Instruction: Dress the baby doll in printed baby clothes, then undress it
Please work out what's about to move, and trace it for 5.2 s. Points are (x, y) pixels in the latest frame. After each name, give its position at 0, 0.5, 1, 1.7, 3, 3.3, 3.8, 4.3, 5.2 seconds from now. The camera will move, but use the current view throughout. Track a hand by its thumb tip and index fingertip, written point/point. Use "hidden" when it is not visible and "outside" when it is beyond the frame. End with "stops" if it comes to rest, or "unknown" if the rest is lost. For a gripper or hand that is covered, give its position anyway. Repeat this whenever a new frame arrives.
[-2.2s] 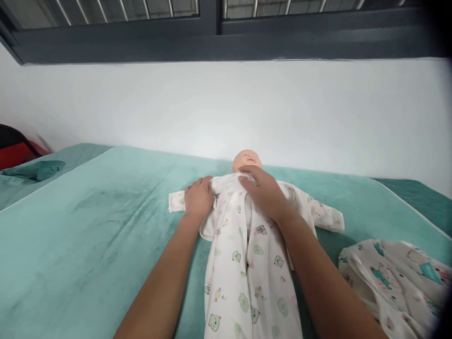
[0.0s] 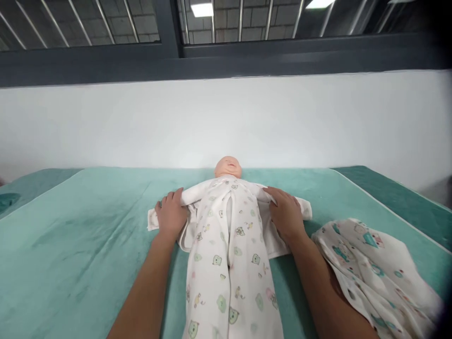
baby doll with white cloth body: (229, 191) (229, 194) (224, 191) (213, 184) (222, 203) stops
white baby pants with green animal print: (230, 264) (230, 264) (230, 264) (230, 264) (222, 252) (222, 256) (223, 263) (223, 269) (230, 300)
left hand: (180, 205)/(184, 189) (250, 192)/(254, 189) (260, 198)/(261, 194) (239, 182)/(246, 178) (207, 197)/(206, 199) (206, 199)/(202, 210) (198, 207)/(190, 223) (198, 235)/(189, 231) (195, 262)/(190, 259)
right hand: (274, 202)/(263, 190) (272, 192)/(270, 191) (276, 191)/(271, 191) (285, 192)/(283, 191) (233, 201)/(233, 189) (234, 198)/(236, 198) (242, 208)/(250, 219) (243, 227)/(252, 228) (257, 257)/(257, 257)

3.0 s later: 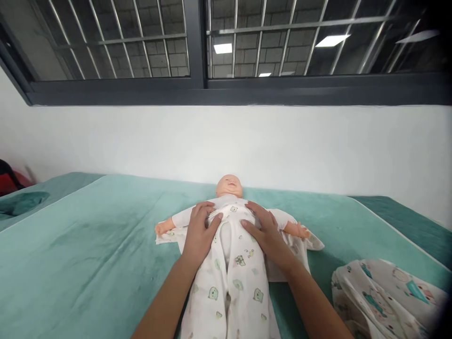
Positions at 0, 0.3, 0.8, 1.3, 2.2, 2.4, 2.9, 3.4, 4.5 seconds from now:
white baby pants with green animal print: (229, 278) (229, 282) (229, 292) (229, 299) outside outside outside outside hidden
left hand: (219, 214)/(217, 217) (218, 217)/(213, 228) (209, 224)/(199, 240) (207, 254)/(198, 249) (202, 285)/(196, 280) (206, 315)/(203, 291) outside/(215, 321) outside unknown
right hand: (244, 222)/(245, 209) (246, 218)/(247, 219) (255, 230)/(261, 243) (254, 252)/(264, 254) (269, 289)/(269, 289) (267, 321)/(264, 308) outside/(266, 331) outside unknown

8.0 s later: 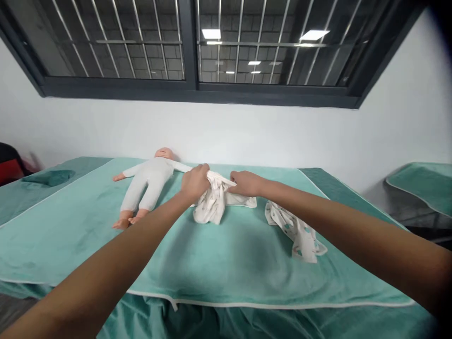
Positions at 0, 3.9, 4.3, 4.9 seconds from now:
white baby shirt with teal print: (285, 218) (285, 218) (285, 218) (292, 195)
white baby pants with teal print: (307, 245) (307, 245) (307, 245) (294, 223)
right hand: (228, 189)/(230, 185) (252, 213)/(250, 212) (297, 227)/(301, 219) (303, 178)/(301, 176)

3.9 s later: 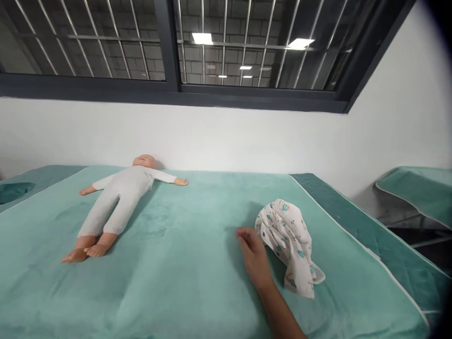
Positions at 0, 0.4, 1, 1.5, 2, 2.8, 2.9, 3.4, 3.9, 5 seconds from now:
white baby shirt with teal print: (282, 229) (282, 229) (285, 216) (275, 193) (230, 150) (229, 216) (229, 217) (196, 227) (178, 257) (212, 229)
white baby pants with teal print: (302, 276) (302, 276) (287, 250) (282, 249) (286, 259) (274, 282) (277, 273) (292, 266) (306, 262) (306, 262)
right hand: (239, 236)/(237, 234) (290, 254)/(294, 243) (295, 199)/(292, 196) (275, 137)/(279, 137) (237, 87)/(237, 96) (270, 279)/(266, 255) (278, 268)/(272, 252) (269, 247)/(273, 229) (185, 199)/(196, 196) (260, 196)/(249, 191)

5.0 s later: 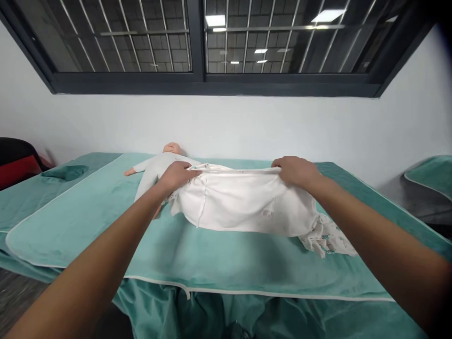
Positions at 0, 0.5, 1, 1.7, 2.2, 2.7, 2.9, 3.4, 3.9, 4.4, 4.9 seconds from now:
baby doll with white cloth body: (160, 169) (160, 169) (160, 169) (160, 169) (160, 169) (160, 169) (160, 169) (160, 169) (160, 169) (162, 171) (174, 173)
white baby shirt with teal print: (240, 200) (233, 210) (233, 198) (233, 198) (235, 199) (235, 198) (237, 198) (237, 197) (231, 196) (209, 197) (209, 197)
left hand: (200, 171)/(193, 174) (223, 198)/(223, 195) (223, 181)/(215, 177) (228, 187)/(222, 180) (230, 187)/(223, 180) (228, 186)/(224, 180) (228, 186)/(224, 181) (228, 186)/(225, 181) (209, 183)/(211, 178) (154, 174)/(151, 174) (166, 170)/(170, 173)
right hand: (284, 173)/(272, 170) (238, 194)/(242, 190) (240, 185)/(242, 174) (238, 183)/(242, 178) (241, 183)/(242, 180) (248, 199)/(245, 199) (283, 185)/(286, 189) (290, 186)/(290, 181) (220, 185)/(218, 179) (180, 157)/(185, 160) (180, 152)/(187, 161)

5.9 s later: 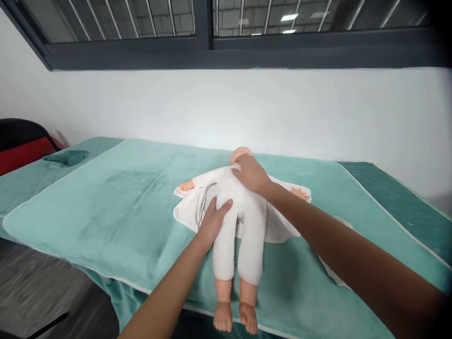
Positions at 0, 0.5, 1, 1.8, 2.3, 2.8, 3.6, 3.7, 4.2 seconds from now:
white baby shirt with teal print: (205, 209) (205, 209) (210, 213) (209, 206) (210, 207) (210, 198) (224, 196) (222, 197) (220, 197)
left hand: (231, 199)/(229, 196) (218, 200)/(220, 198) (196, 185)/(196, 188) (211, 195)/(212, 201) (210, 188)/(207, 185) (222, 174)/(223, 181) (208, 190)/(211, 177) (201, 191)/(204, 178) (189, 178)/(192, 168)
right hand: (233, 170)/(234, 164) (200, 181)/(204, 177) (202, 177)/(212, 176) (216, 175)/(212, 175) (269, 163)/(265, 161) (266, 176)/(265, 177) stops

